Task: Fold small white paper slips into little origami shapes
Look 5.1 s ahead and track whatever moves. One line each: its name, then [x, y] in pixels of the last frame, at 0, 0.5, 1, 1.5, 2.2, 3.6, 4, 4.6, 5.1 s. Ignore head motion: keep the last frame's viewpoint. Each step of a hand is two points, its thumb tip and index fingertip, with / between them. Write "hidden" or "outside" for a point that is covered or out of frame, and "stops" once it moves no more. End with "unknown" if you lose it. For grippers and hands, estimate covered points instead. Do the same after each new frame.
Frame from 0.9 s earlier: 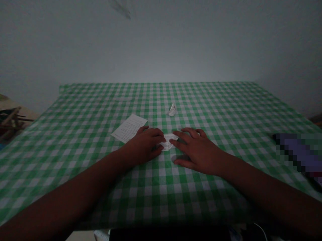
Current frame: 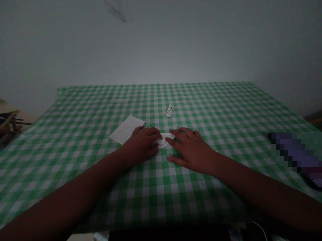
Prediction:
left hand: [157, 145]/[162, 140] [157, 145]/[163, 140] [157, 146]/[166, 141] [158, 146]/[166, 141] [158, 146]/[167, 141] [164, 146]/[164, 141] [164, 148]/[164, 141] [160, 143]/[164, 140] [159, 143]/[164, 140]
right hand: [169, 158]/[166, 139] [169, 157]/[166, 139] [170, 158]/[165, 139] [171, 161]/[164, 147] [172, 160]/[166, 148] [172, 159]/[166, 146] stops

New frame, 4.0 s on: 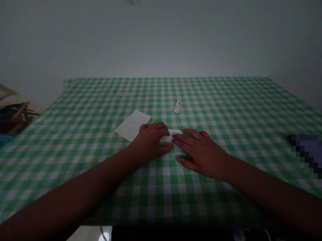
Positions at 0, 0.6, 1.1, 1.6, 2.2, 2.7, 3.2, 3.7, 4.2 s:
left hand: [170, 146]/[171, 138] [166, 140]/[170, 137] [166, 140]/[170, 137] [166, 140]/[171, 136] [166, 140]/[171, 135] [166, 142]/[173, 137] [168, 144]/[173, 138] stops

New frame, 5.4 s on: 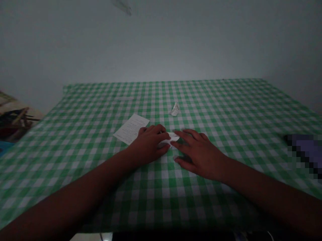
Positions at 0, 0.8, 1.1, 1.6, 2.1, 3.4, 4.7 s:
partly folded white paper slip: [169, 139] [170, 138] [171, 138] [174, 140] [175, 143] stops
left hand: [168, 146]/[171, 140] [169, 146]/[171, 140] [169, 147]/[171, 140] [173, 149]/[173, 143] [174, 153]/[175, 146] [173, 153]/[175, 146] [171, 153]/[176, 146]
right hand: [178, 158]/[172, 143] [182, 154]/[173, 145] [186, 149]/[179, 139] [183, 144]/[182, 140] [183, 143]/[186, 145] [182, 144]/[186, 147] [180, 147]/[185, 150]

